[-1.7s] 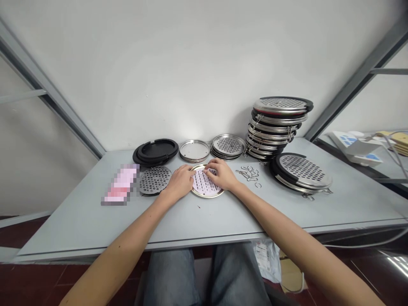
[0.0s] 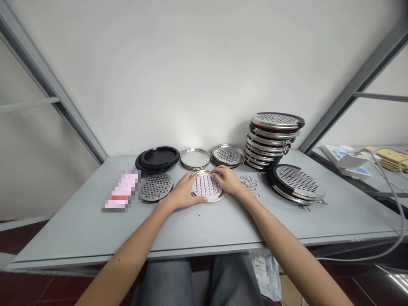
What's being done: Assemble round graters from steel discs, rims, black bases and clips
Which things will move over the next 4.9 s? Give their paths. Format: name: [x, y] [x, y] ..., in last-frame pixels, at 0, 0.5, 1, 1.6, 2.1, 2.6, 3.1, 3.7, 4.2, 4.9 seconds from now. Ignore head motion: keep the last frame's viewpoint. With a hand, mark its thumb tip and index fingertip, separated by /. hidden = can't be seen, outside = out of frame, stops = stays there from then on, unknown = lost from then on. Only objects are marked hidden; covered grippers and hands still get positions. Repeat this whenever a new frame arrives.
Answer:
left hand: [206, 200]/[202, 174] [203, 194]/[201, 174] [204, 196]/[202, 176] [208, 207]/[203, 177] [208, 206]/[202, 178] [208, 207]/[202, 178] [208, 207]/[203, 179] [207, 207]/[203, 178] [208, 211]/[202, 176] [209, 210]/[202, 177]

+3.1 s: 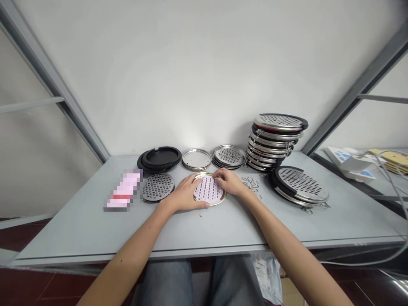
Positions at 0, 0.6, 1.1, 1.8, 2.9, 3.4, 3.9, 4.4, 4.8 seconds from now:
perforated steel grater lid: [229, 155] [229, 155] [229, 155] [229, 155] [229, 155] [229, 155] [229, 155] [227, 156] [222, 150]
right hand: [218, 178]/[212, 178] [218, 179]/[212, 178] [217, 179]/[213, 180] [215, 177]/[212, 179] [227, 166]/[224, 164] [231, 166]/[228, 165] [233, 162]/[229, 161] [234, 163]/[232, 162] [235, 157]/[239, 155]

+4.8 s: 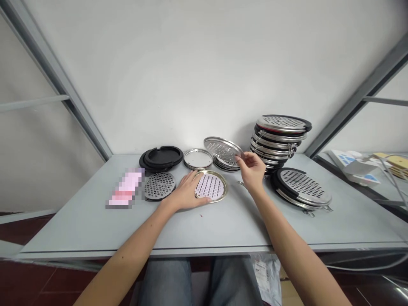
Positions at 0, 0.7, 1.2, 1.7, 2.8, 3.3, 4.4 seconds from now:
perforated steel grater lid: [224, 150] [210, 160] [209, 165] [212, 170] [210, 180] [212, 182] [213, 184]
left hand: [210, 200]/[204, 172] [204, 183]/[187, 152] unknown
right hand: [237, 157]/[241, 156] [230, 161]/[229, 162] [225, 163]/[224, 159] [226, 162]/[226, 166] [223, 172]/[220, 175] [223, 171]/[225, 179] [223, 171]/[224, 179]

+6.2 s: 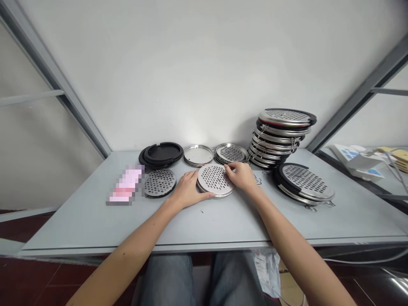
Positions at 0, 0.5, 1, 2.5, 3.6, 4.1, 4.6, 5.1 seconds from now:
perforated steel grater lid: [215, 179] [215, 180] [215, 180] [208, 182] stops
right hand: [226, 166]/[226, 171] [224, 168]/[224, 172] [224, 168]/[223, 172] [209, 179]/[206, 170] [208, 178]/[205, 172] [211, 176]/[207, 169] [217, 176]/[213, 173] [212, 177]/[210, 170]

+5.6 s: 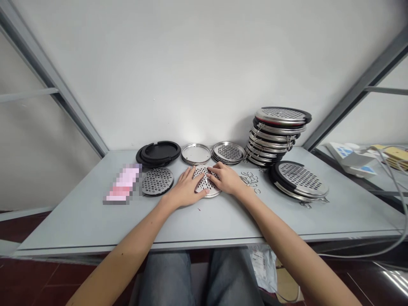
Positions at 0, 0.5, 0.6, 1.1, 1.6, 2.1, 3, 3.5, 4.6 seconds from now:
steel rim tray with perforated disc: hidden hidden hidden hidden hidden hidden [207, 175] [207, 175] [203, 165]
perforated steel grater lid: [207, 181] [206, 181] [206, 181] [206, 181] [206, 180] [205, 180] [206, 171] [207, 171] [203, 155]
left hand: [209, 191]/[204, 174] [208, 191]/[201, 170] [208, 191]/[201, 171] [209, 191]/[202, 173] [208, 194]/[202, 171] [210, 199]/[201, 170] [206, 179]/[202, 168] [206, 182]/[204, 167] [192, 163]/[191, 172]
right hand: [208, 175]/[207, 170] [210, 174]/[208, 167] [210, 174]/[208, 167] [209, 174]/[208, 169] [209, 175]/[206, 168] [208, 175]/[206, 168] [212, 179]/[211, 163] [212, 176]/[213, 160] [217, 165]/[221, 164]

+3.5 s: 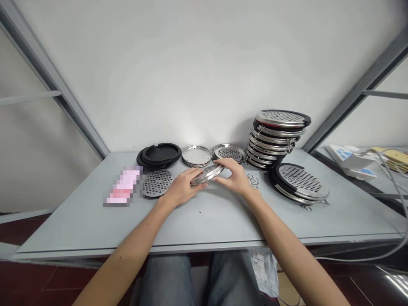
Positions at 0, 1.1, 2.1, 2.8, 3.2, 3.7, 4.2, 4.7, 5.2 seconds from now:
steel rim tray with perforated disc: [208, 177] [204, 167] [214, 185] hidden hidden hidden hidden hidden hidden
perforated steel grater lid: [207, 173] [203, 157] [214, 179] [216, 184] [217, 183] [221, 181] stops
round black plastic base: [161, 154] [161, 154] [161, 154] [161, 154] [161, 154] [161, 154] [160, 153] [145, 154] [190, 165]
left hand: [207, 184]/[205, 169] [193, 165]/[191, 174] [209, 193]/[212, 179] [208, 197]/[216, 186] [210, 205]/[218, 188] [181, 164]/[183, 156] [152, 163]/[156, 159] [139, 163]/[145, 159] [180, 181]/[186, 174]
right hand: [212, 178]/[213, 162] [217, 168]/[221, 166] [219, 167]/[215, 166] [218, 173]/[216, 171] [219, 172]/[215, 170] [224, 170]/[217, 170] [223, 171]/[217, 170] [222, 171]/[217, 170] [220, 170]/[216, 168]

